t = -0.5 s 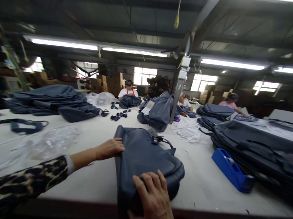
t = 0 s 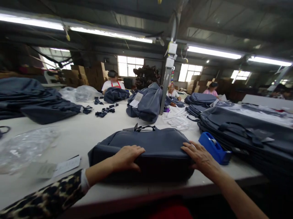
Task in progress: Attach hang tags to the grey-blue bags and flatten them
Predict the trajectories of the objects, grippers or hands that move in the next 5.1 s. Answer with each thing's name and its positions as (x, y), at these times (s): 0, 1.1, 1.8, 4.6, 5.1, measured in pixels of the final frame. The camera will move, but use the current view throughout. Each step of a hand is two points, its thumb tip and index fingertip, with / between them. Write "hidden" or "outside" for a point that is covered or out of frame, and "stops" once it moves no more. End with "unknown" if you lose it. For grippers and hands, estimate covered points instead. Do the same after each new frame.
left hand: (140, 169)/(143, 156) (129, 161)/(126, 163) (124, 178)/(128, 179) unknown
right hand: (191, 163)/(180, 149) (178, 156)/(177, 158) (158, 173)/(158, 175) unknown

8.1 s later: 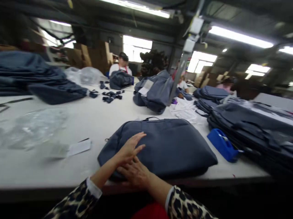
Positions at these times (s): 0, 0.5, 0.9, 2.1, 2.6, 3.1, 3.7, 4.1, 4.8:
grey-blue bag with handles and hang tags: (160, 148) (148, 148) (153, 140) (174, 134) (174, 133) (172, 132) (151, 138) (149, 140) (152, 137)
left hand: (140, 145)/(143, 136) (139, 149)/(144, 142) (187, 152)/(192, 143) (186, 157)/(190, 144) unknown
right hand: (119, 187)/(114, 167) (170, 167)/(169, 152) (167, 168)/(167, 154) (207, 165)/(204, 163) (208, 153)/(206, 161) (204, 146)/(195, 155) (202, 151)/(205, 153) (209, 152)/(209, 159) (209, 168)/(214, 157)

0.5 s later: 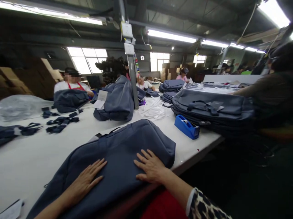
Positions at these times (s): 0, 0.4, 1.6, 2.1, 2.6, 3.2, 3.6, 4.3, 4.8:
grey-blue bag with handles and hang tags: (110, 167) (110, 157) (138, 138) (139, 136) (134, 137) (113, 154) (112, 158) (112, 153) (113, 154)
left hand: (101, 175)/(107, 163) (154, 150)/(156, 138) (155, 154)/(154, 140) unknown
right hand: (135, 177)/(134, 160) (136, 178)/(136, 162) (174, 153)/(170, 152) (170, 142)/(173, 149) (163, 138)/(162, 149) (165, 142)/(169, 143) (172, 140)/(175, 146) (173, 155)/(177, 142) (174, 155)/(176, 146)

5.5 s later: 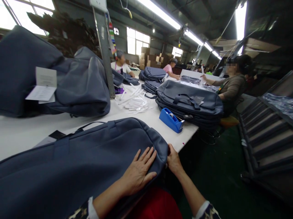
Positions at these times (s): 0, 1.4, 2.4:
grey-blue bag with handles and hang tags: (80, 167) (83, 190) (83, 199)
left hand: (155, 172)/(158, 153) outside/(125, 202) (79, 185)/(79, 168)
right hand: (162, 154)/(163, 148) (149, 215)/(146, 200) (137, 188)/(135, 193)

